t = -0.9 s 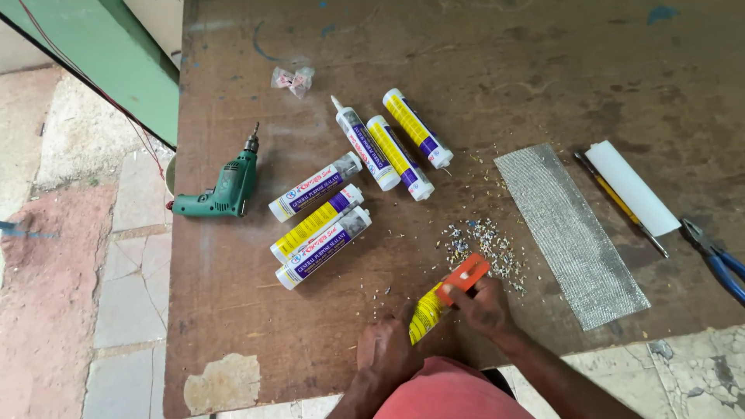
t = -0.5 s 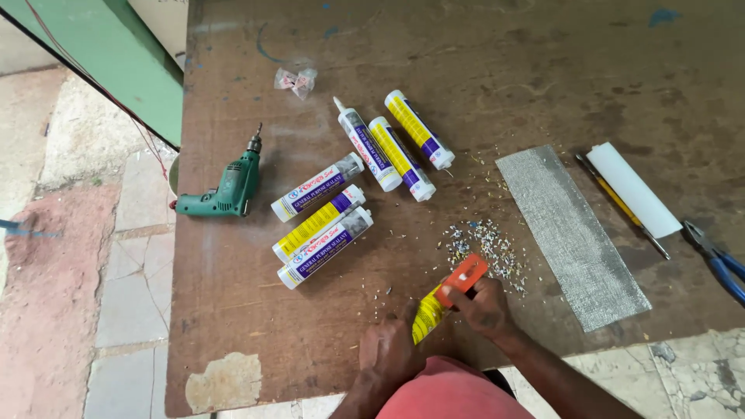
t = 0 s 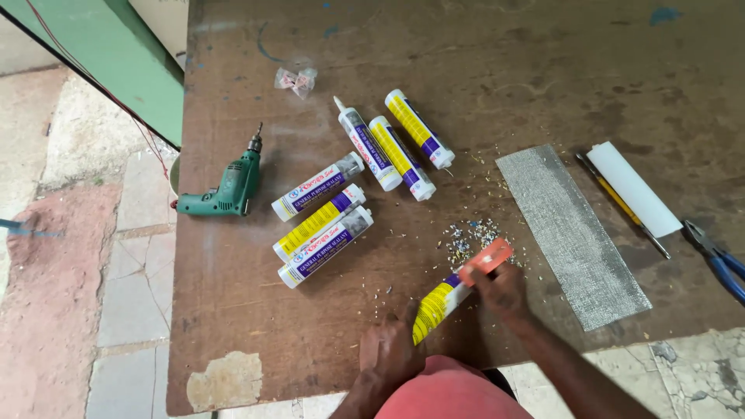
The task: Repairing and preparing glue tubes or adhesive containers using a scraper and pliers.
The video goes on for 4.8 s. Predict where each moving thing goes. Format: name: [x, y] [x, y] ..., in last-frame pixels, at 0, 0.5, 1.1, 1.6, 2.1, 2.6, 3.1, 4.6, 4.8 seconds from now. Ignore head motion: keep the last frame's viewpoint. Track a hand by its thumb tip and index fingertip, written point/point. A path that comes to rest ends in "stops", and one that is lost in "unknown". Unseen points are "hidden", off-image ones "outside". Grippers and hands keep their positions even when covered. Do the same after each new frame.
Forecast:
orange plastic scraper: [485, 261] [500, 261] [471, 287] [497, 264] [490, 261] [489, 267] [489, 258] [467, 276] [474, 269]
left hand: [416, 344]/[414, 300] [417, 342]/[412, 300] [417, 344]/[412, 301] [418, 343]/[412, 301] [416, 343]/[411, 302] [421, 342]/[403, 309] stops
right hand: [469, 270]/[469, 270] [479, 272]/[477, 271] [461, 289]/[459, 286] [475, 273]/[472, 272] [475, 272]/[474, 270] [479, 270]/[476, 269] [475, 268]/[474, 266] [453, 281]/[452, 281] [455, 279]/[455, 278]

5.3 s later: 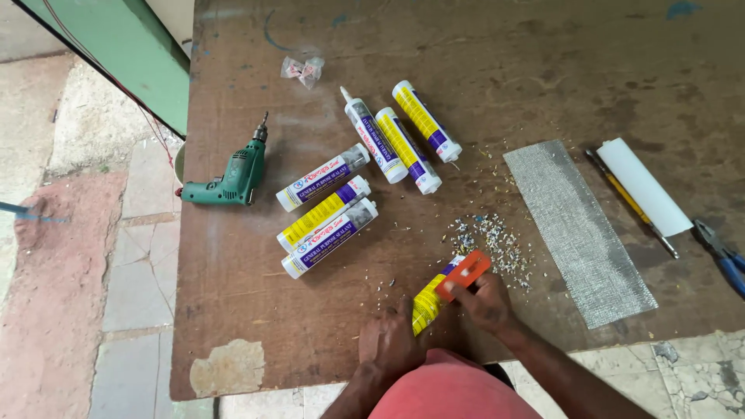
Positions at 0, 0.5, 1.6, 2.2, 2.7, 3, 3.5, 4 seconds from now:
orange plastic scraper: [463, 276] [498, 247] [506, 241] [497, 246] [502, 259] [486, 265] [476, 287] [482, 294]
left hand: [429, 331]/[403, 302] [425, 332]/[406, 296] [423, 323]/[408, 285] [468, 290]/[466, 274] [454, 271]/[446, 269] [448, 273]/[444, 281] [450, 277]/[449, 282] [437, 271]/[443, 271]
right hand: [455, 278]/[453, 278] [473, 260]/[471, 261] [500, 242]/[492, 243] [499, 244]/[485, 253] [488, 263]/[485, 262] [504, 264]/[508, 247] [474, 295]/[463, 274] [486, 289]/[470, 277]

